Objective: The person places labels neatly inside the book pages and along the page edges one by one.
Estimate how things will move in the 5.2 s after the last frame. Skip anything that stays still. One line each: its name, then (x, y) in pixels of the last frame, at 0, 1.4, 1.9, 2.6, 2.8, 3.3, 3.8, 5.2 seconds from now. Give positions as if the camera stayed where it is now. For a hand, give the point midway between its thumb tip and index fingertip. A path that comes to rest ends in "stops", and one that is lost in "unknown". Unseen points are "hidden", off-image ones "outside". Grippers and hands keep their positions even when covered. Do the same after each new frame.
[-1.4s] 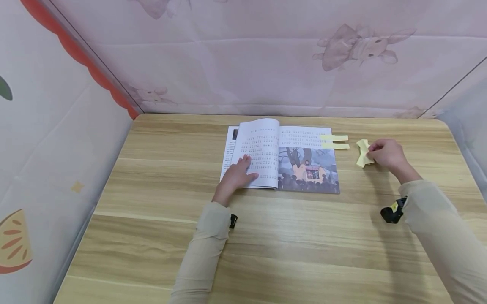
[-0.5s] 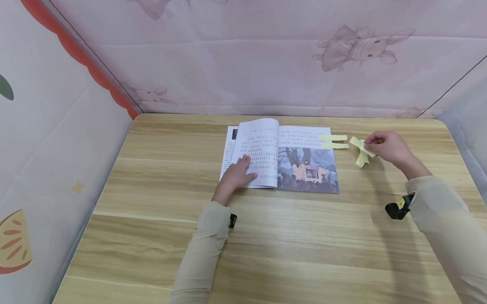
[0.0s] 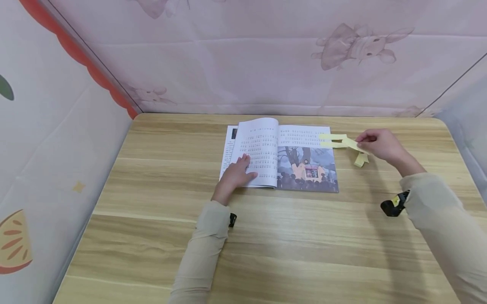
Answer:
yellow paper label strip: (356, 146) (335, 154) stops
right hand: (353, 144) (334, 151) (332, 151) (331, 152) (331, 152) (330, 152) (329, 153) (329, 146)

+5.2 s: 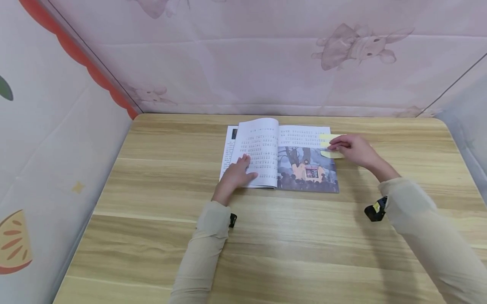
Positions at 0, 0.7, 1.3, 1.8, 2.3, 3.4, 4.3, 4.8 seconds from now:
right hand: (329, 146) (325, 152) (333, 153) (330, 149) (326, 154) (335, 158) (327, 154) (333, 157)

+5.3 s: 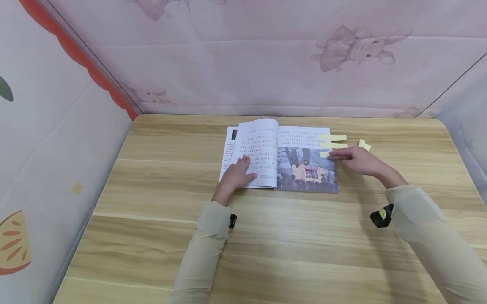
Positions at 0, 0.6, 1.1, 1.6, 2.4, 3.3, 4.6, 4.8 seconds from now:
right hand: (333, 158) (339, 148) (346, 147) (353, 147) (360, 148) (361, 151) stops

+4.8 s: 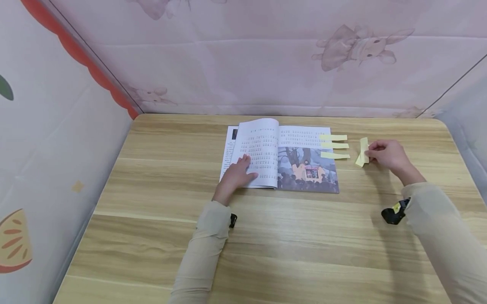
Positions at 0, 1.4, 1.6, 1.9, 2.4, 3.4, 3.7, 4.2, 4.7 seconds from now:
yellow paper label strip: (364, 150) (356, 151) (355, 152) (350, 156) (345, 159) (336, 163) stops
right hand: (362, 152) (355, 149) (352, 151) (346, 153) (341, 156) (333, 161) stops

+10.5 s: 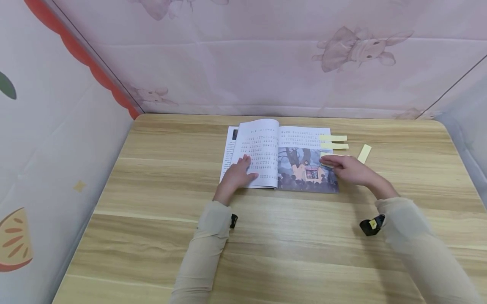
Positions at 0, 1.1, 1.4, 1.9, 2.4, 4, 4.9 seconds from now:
right hand: (324, 163) (331, 169) (336, 167) (326, 164) (330, 165) (327, 165) (333, 168)

